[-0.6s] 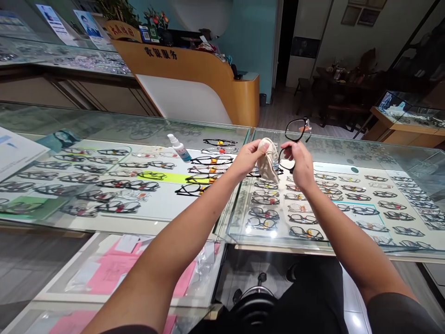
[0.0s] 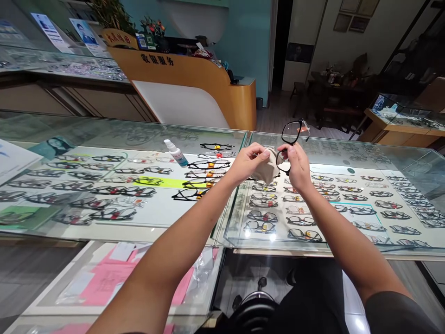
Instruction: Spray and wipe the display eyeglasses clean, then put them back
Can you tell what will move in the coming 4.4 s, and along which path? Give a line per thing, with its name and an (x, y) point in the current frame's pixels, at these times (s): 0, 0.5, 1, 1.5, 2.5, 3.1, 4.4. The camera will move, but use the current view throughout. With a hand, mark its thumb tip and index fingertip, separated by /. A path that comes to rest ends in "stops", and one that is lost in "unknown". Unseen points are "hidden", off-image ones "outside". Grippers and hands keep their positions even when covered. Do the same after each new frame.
beige cleaning cloth: (267, 165) (275, 169) (278, 173) (279, 176) (280, 179) (277, 175) (273, 165)
left hand: (273, 151)/(267, 160) (280, 164)/(277, 159) (284, 167)/(279, 160) (283, 172)/(284, 167) (288, 167)/(290, 155) (285, 168)/(284, 163) (284, 160)/(280, 153)
right hand: (291, 145)/(276, 153) (289, 146)/(275, 155) (294, 148)/(274, 155) (297, 146)/(275, 157) (292, 145)/(272, 155) (290, 145)/(272, 154) (283, 147)/(267, 155)

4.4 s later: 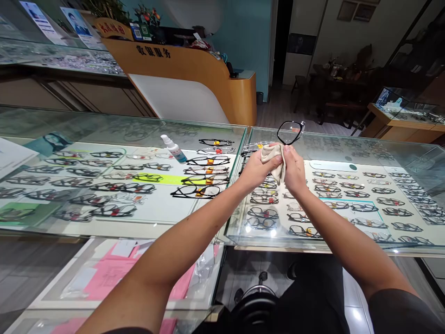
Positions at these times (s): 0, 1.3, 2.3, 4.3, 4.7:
black thick-framed eyeglasses with orange tag: (287, 144) (297, 136) (294, 139) (297, 57) (277, 46)
beige cleaning cloth: (274, 161) (270, 150) (309, 227) stops
left hand: (286, 156)/(282, 149) (267, 141)/(266, 140) (269, 146)/(260, 153) (272, 95)/(215, 33) (267, 80)/(189, 1)
right hand: (285, 143)/(268, 151) (301, 129)/(285, 136) (297, 132)/(288, 145) (320, 98)/(363, 10) (315, 93)/(351, 26)

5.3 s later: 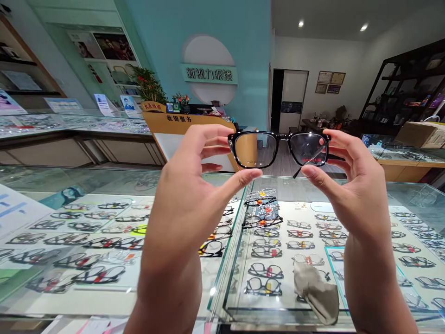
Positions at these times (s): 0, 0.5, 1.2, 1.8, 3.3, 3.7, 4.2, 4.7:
black thick-framed eyeglasses with orange tag: (280, 149) (282, 145) (278, 145) (275, 143) (276, 138) (274, 137) (272, 135) (245, 130)
left hand: (264, 170)/(235, 137) (259, 165)/(236, 129) (273, 162)/(234, 128) (266, 160)/(235, 121) (271, 160)/(224, 116) (271, 159)/(223, 114) (265, 158)/(219, 112) (249, 148)/(209, 100)
right hand: (304, 170)/(319, 131) (303, 171)/(319, 126) (304, 163)/(315, 130) (302, 163)/(311, 132) (301, 165)/(318, 118) (300, 166)/(318, 118) (294, 166)/(319, 114) (264, 175)/(276, 136)

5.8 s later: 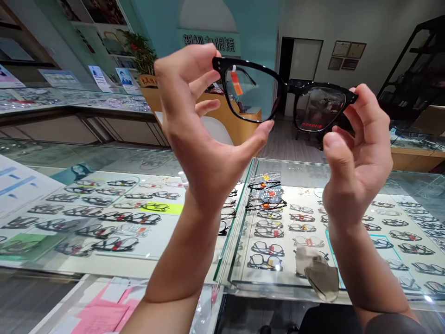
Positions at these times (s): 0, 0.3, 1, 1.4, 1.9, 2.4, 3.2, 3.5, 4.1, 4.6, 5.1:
black thick-framed eyeglasses with orange tag: (285, 96) (307, 111) (314, 116) (308, 117) (301, 118) (305, 120) (317, 129) (318, 129) (322, 130) (328, 133) (286, 151)
left hand: (264, 128)/(207, 59) (282, 147)/(234, 77) (295, 148)/(244, 81) (293, 146)/(236, 79) (293, 150)/(233, 77) (285, 153)/(230, 82) (293, 156)/(260, 97) (301, 153)/(256, 93) (302, 150)/(259, 98) (293, 134)/(271, 121) (266, 108)/(242, 117)
right hand: (326, 138)/(357, 87) (377, 127)/(384, 94) (392, 119)/(394, 100) (389, 121)/(388, 102) (380, 123)/(376, 111) (378, 136)/(371, 120) (337, 128)/(322, 122) (338, 125)/(324, 124) (334, 128)/(335, 124) (338, 130)/(320, 138) (281, 148)/(287, 167)

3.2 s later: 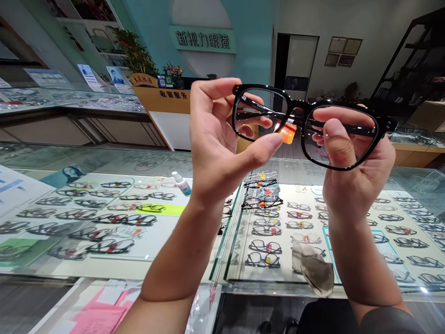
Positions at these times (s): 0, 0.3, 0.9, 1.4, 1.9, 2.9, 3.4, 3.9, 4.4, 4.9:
black thick-framed eyeglasses with orange tag: (306, 124) (307, 124) (311, 126) (318, 128) (278, 148) (269, 194) (275, 159) (279, 154) (278, 127) (227, 184)
left hand: (282, 152)/(247, 92) (290, 149)/(243, 88) (290, 146)/(247, 93) (281, 129)/(262, 118) (251, 103)/(229, 114) unknown
right hand: (326, 123)/(311, 117) (328, 120)/(314, 119) (324, 123)/(324, 119) (326, 125)/(310, 134) (272, 145)/(280, 165) (263, 192)/(278, 199) (271, 163)/(277, 168) (276, 156)/(281, 161) (302, 139)/(301, 139) (365, 128)/(359, 143)

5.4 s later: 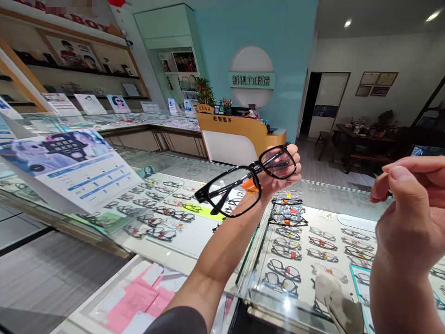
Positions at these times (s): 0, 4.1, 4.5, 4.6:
black thick-framed eyeglasses with orange tag: (249, 181) (289, 236) stops
thin tortoiseshell eyeglasses: (289, 221) (305, 191) (308, 205) (302, 209)
right hand: (386, 172)/(389, 173) (314, 195)/(317, 200) (318, 205)/(316, 211) (314, 206)/(312, 209)

